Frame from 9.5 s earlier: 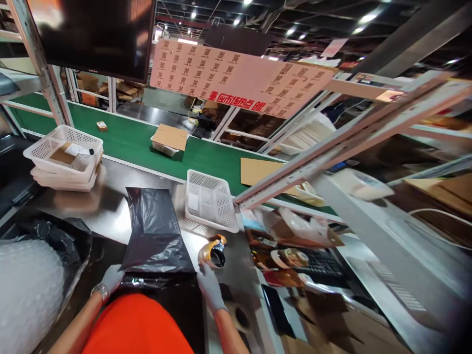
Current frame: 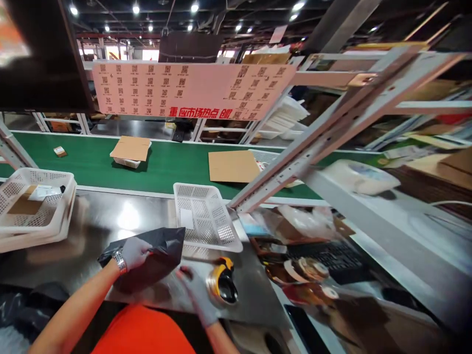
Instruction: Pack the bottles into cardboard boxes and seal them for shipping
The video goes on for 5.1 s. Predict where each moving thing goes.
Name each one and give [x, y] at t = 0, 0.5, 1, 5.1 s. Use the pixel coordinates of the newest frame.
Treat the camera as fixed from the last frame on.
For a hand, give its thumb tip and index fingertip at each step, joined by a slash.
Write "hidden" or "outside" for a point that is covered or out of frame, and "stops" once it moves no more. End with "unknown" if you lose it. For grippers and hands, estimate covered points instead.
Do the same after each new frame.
black plastic mailer bag: [146, 256] [133, 255] [135, 263] [143, 272]
yellow tape dispenser: [222, 281] [222, 281] [222, 281] [157, 253]
left hand: [152, 251]/[150, 256] [153, 257]/[154, 261] [122, 287]/[103, 243] [111, 261]/[110, 257]
right hand: [173, 272]/[179, 270] [148, 262]/[149, 254] [151, 255]/[152, 256] [156, 264]/[152, 247]

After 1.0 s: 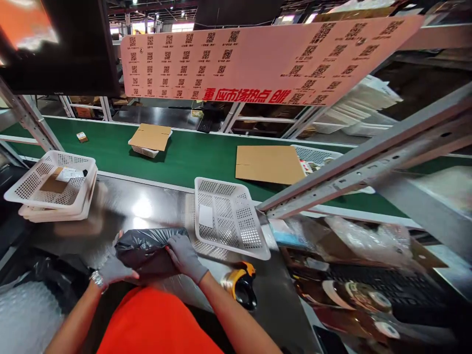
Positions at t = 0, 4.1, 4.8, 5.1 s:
black plastic mailer bag: [150, 251] [157, 260] [148, 252] [159, 255]
yellow tape dispenser: [240, 284] [173, 245] [181, 257] [233, 291]
left hand: [136, 270]/[120, 227] [127, 245]/[126, 240] [184, 292]/[191, 272] [165, 284]/[172, 280]
right hand: [166, 245]/[167, 247] [172, 256]/[169, 239] [199, 269]/[182, 247] [249, 303]/[231, 279]

